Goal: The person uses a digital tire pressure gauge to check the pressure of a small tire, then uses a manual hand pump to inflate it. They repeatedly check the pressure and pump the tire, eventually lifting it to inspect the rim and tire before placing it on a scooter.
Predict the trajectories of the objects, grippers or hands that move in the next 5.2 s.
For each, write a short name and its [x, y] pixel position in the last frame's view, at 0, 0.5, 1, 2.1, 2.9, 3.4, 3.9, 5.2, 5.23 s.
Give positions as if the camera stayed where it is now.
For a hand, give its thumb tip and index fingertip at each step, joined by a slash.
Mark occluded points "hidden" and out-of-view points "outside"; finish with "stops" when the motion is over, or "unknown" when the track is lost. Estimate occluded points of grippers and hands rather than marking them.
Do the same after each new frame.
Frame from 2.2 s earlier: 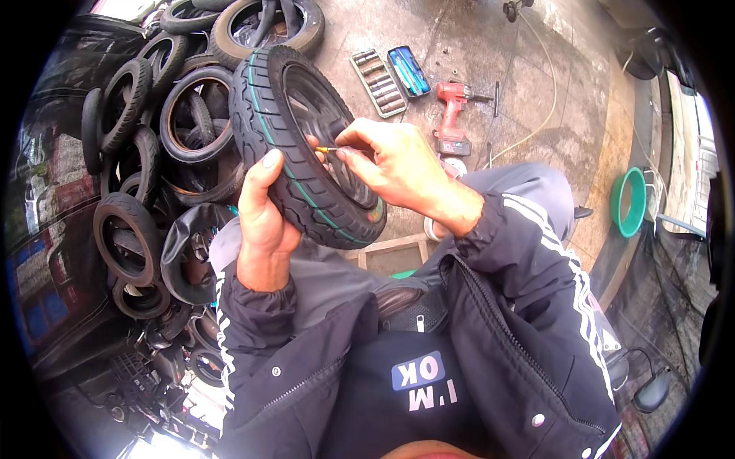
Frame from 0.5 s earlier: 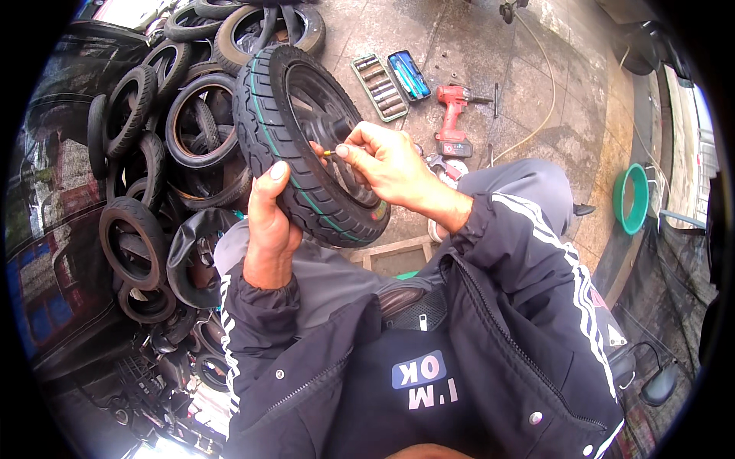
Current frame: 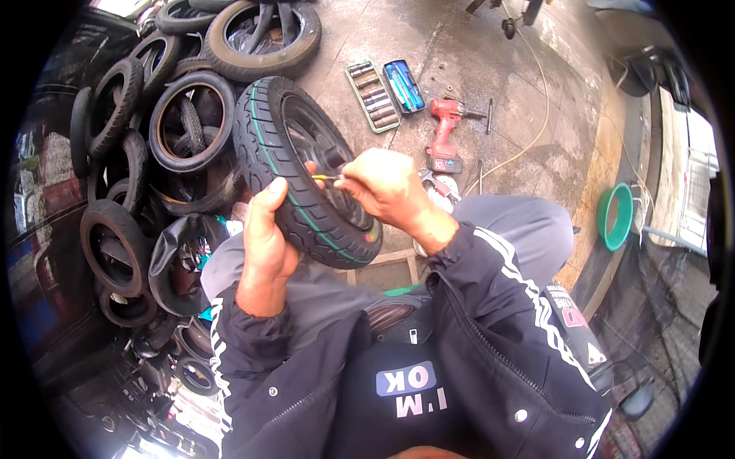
small black scooter wheel with tire: [307, 170] [268, 136] [265, 134] [299, 221] [324, 191] [330, 188] [286, 191] [291, 200] [292, 203]
digital tire inflator gauge with blue hose: [434, 184] [434, 184] [400, 171] [349, 349] [415, 285] [393, 183] [463, 89] [342, 248] [336, 251]
left hand: [270, 179]/[305, 163] [241, 209]/[250, 190] [245, 202]/[258, 186] [281, 196]/[303, 184] [298, 185]/[317, 168] [290, 183]/[311, 174] [257, 155]/[286, 156] [248, 208]/[243, 226] [249, 214]/[243, 231]
right hand: [342, 174]/[349, 167] [403, 98]/[403, 99] [356, 243]/[348, 228] [339, 200]/[326, 167] [337, 194]/[331, 162] [393, 199]/[398, 178] [480, 115]/[493, 99] [355, 229]/[355, 205] [352, 227]/[353, 203]

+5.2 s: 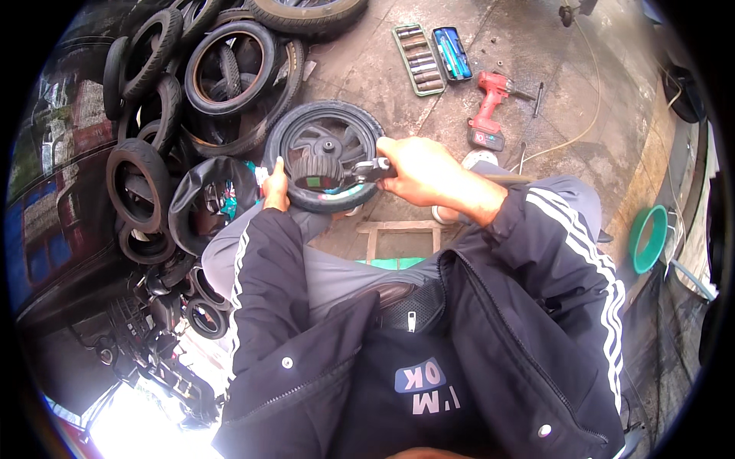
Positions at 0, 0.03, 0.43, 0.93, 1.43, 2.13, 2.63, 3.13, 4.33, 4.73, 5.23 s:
digital tire inflator gauge with blue hose: [342, 172] [339, 175] [339, 129] [335, 134] [336, 123] [322, 99] [333, 112] [332, 118] [338, 113] [341, 113] [349, 113]
left hand: [282, 155]/[275, 172] [282, 160]/[274, 178] [306, 165]/[298, 170] [310, 167]/[305, 177] stops
right hand: [384, 183]/[387, 158] [381, 180]/[385, 156] [366, 142]/[381, 122] [363, 144]/[365, 135] [356, 132]/[369, 139] [342, 109]/[353, 114] [350, 118]/[360, 128] [344, 115]/[356, 130] [348, 110]/[360, 121] [349, 109]/[362, 121] [356, 109]/[360, 118]

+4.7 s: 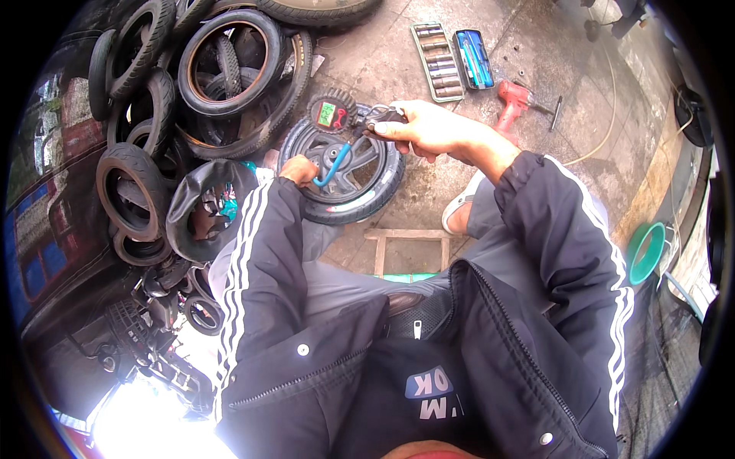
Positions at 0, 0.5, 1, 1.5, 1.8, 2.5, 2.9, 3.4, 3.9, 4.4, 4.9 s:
right hand: [373, 128]/[385, 140] [381, 129]/[382, 137] [390, 139]/[381, 133] [386, 140]/[379, 130] [387, 138]/[382, 123] [388, 139]/[384, 122] [388, 144]/[380, 130] [388, 144]/[380, 133] [385, 145]/[378, 136] [376, 148]/[372, 131] [380, 146]/[372, 129]

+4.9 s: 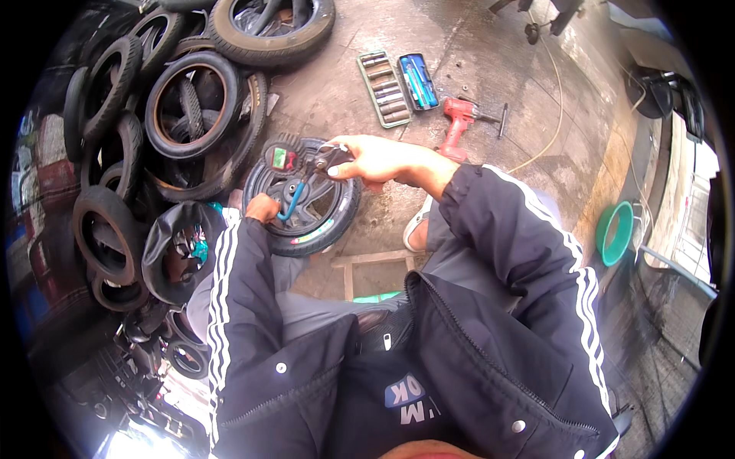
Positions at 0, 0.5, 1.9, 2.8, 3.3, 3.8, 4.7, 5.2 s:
small black scooter wheel with tire: [302, 200] [302, 200] [302, 200] [302, 200] [302, 200] [302, 200] [291, 186] [312, 163]
digital tire inflator gauge with blue hose: [303, 161] [316, 153] [323, 150] [311, 147] [414, 4] outside [478, 270] hidden
green spray bottle with black pump head: hidden hidden hidden hidden [564, 246] [564, 246] [564, 246] [556, 224]
left hand: [277, 206]/[273, 215] [279, 209]/[275, 215] [282, 205]/[276, 212] [286, 200]/[285, 201] [395, 120]/[415, 124] [557, 102]/[554, 118] [250, 201]/[249, 211] [283, 166]/[254, 160]
right hand: [333, 177]/[326, 162] [333, 173]/[327, 162] [335, 172]/[329, 157] [332, 164]/[334, 147] [406, 30]/[401, 35] [614, 17]/[604, 18] [465, 274]/[464, 275] [570, 206]/[574, 209]

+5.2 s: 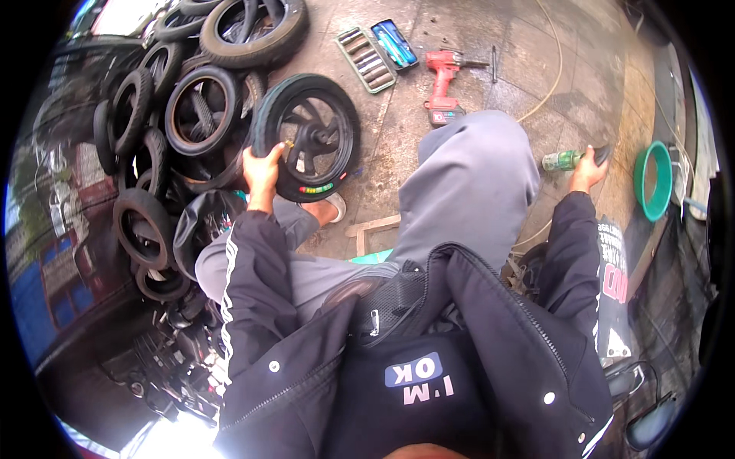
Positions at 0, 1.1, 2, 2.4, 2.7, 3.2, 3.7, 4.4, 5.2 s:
green spray bottle with black pump head: [572, 160] [287, 148] [294, 147] [300, 145] [300, 146] [296, 154] [294, 148] [314, 110] [360, 161]
left hand: [281, 145]/[257, 146] [267, 124]/[250, 137] [269, 128]/[242, 131] [283, 145]/[240, 127] [276, 142]/[238, 129] [260, 139]/[240, 136] [243, 136]/[241, 135] [252, 128]/[243, 130] [255, 129]/[241, 129]
right hand: [589, 143]/[596, 147] [300, 162]/[305, 147] [305, 165]/[309, 148] [308, 165]/[314, 146] [304, 167]/[310, 149] [300, 172]/[308, 155] [292, 165]/[300, 148] [311, 125]/[326, 113] [350, 149]/[365, 142]

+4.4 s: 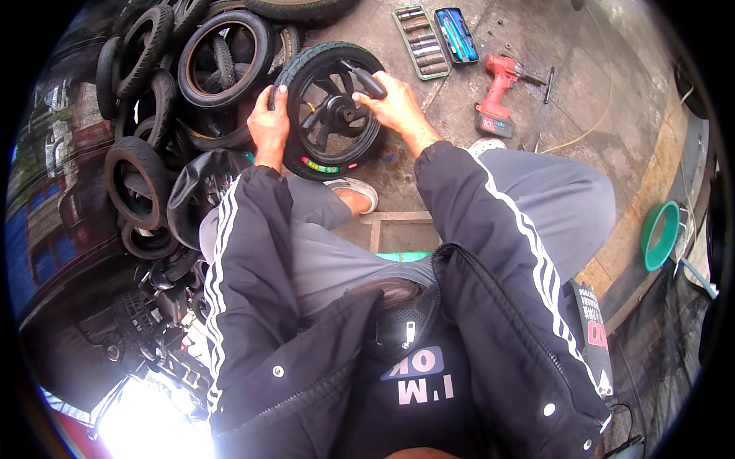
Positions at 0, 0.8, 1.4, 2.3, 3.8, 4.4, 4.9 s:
green spray bottle with black pump head: [369, 84] [409, 149] [329, 140] [381, 164] [336, 130] [389, 172] [384, 132]
right hand: [354, 97]/[372, 88] [386, 132]/[402, 128] [324, 165]/[339, 148] [372, 178]/[387, 167] [329, 153]/[347, 140] [366, 165]/[372, 157] [355, 125]/[372, 119]

